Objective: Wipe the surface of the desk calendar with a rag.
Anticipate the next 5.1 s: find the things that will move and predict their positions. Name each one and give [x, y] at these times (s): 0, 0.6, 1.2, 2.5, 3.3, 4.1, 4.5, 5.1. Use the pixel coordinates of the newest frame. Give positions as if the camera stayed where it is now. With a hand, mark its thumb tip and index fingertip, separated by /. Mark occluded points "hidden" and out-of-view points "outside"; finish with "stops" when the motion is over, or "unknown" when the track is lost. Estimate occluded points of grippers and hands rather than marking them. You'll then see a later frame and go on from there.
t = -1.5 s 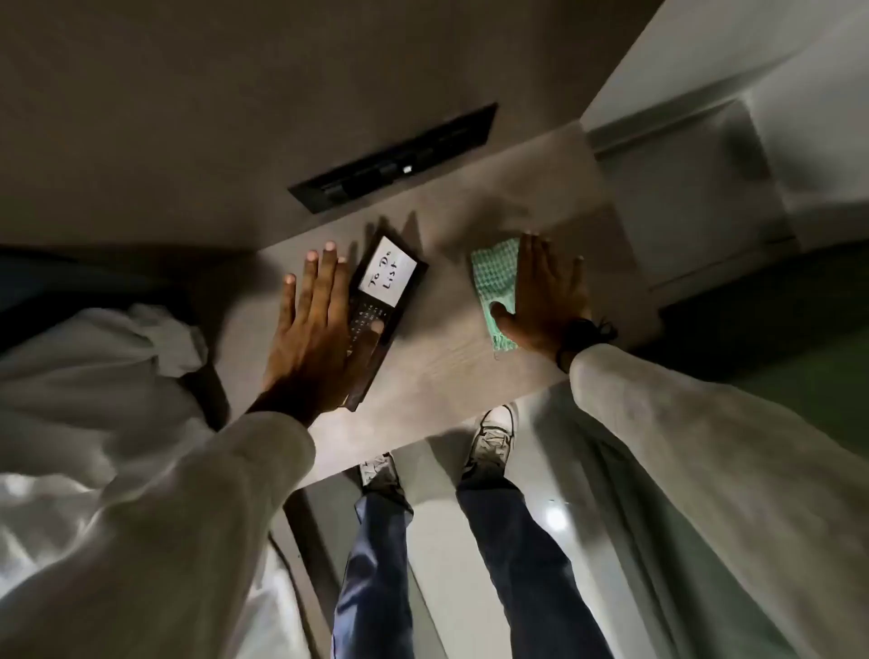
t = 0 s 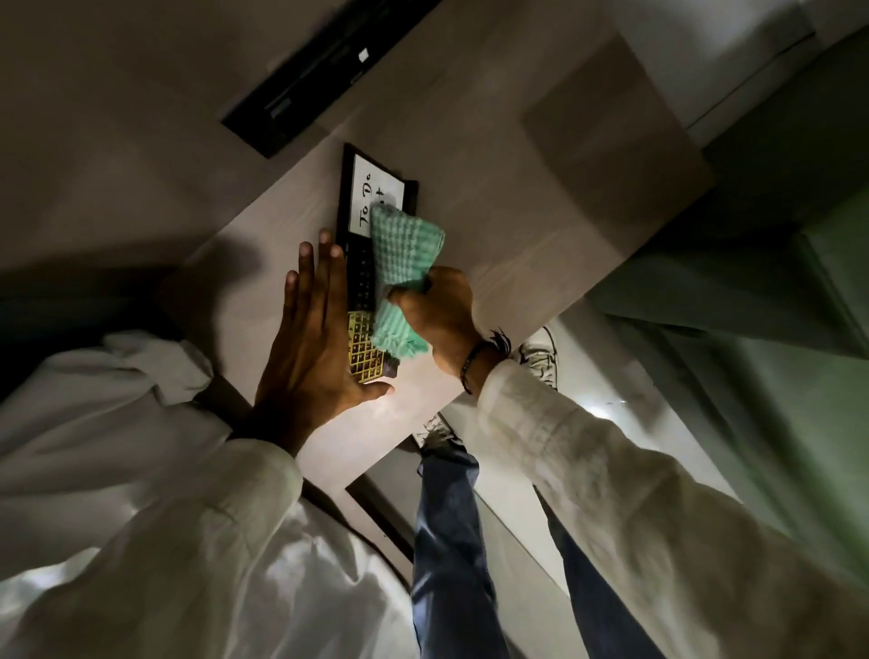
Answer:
green checkered rag: [403, 277] [391, 277] [390, 246] [402, 279] [382, 273] [400, 261] [400, 258] [391, 258]
left hand: [396, 382]/[332, 254] [392, 379]/[327, 254] [396, 357]/[326, 250] [397, 362]/[324, 248] [397, 347]/[320, 244] [387, 343]/[319, 244] stops
right hand: [389, 296]/[392, 300] [373, 291]/[379, 289] [377, 266]/[382, 270] [386, 282]/[391, 289] [371, 279]/[381, 282] [386, 269]/[391, 276] [389, 265]/[389, 271] [383, 264]/[389, 267]

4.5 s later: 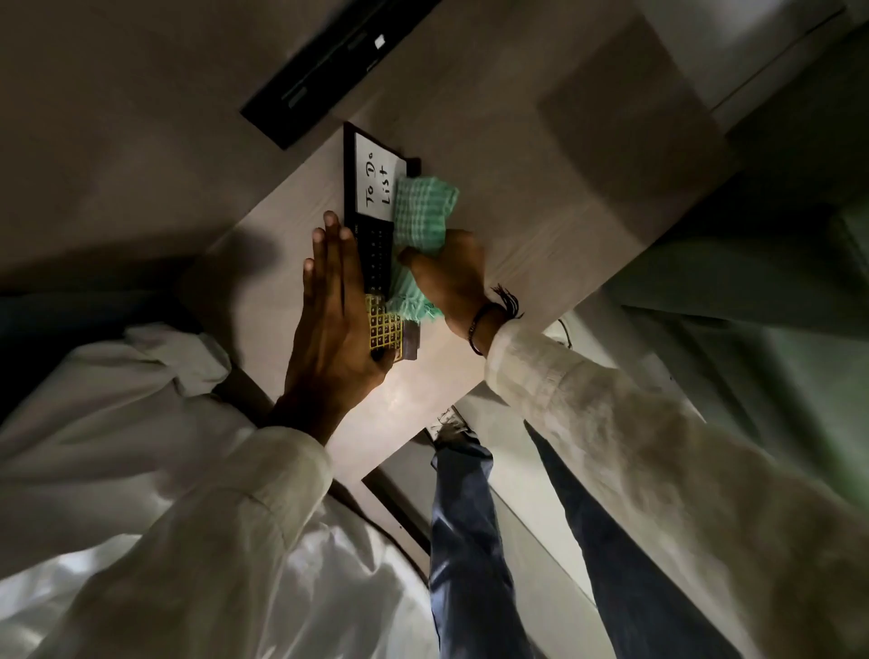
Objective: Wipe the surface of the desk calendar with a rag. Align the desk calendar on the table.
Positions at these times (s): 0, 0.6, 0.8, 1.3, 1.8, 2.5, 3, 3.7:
green checkered rag: [421, 246] [411, 246] [392, 229] [414, 238] [524, 163] [540, 132] stops
black and gold desk calendar: [379, 253] [379, 253] [379, 253] [379, 253] [379, 253] [378, 237] [366, 241] [355, 239]
left hand: [410, 334]/[337, 236] [406, 333]/[337, 237] [407, 331]/[332, 236] [411, 329]/[335, 230] [403, 325]/[346, 221] [307, 319]/[327, 350] [200, 297]/[291, 299] [208, 290]/[291, 284]
right hand: [405, 255]/[406, 261] [400, 254]/[406, 257] [386, 240]/[389, 239] [403, 249]/[403, 252] [514, 192]/[507, 166] [358, 98]/[391, 160] [428, 111]/[446, 162] [436, 107]/[451, 147]

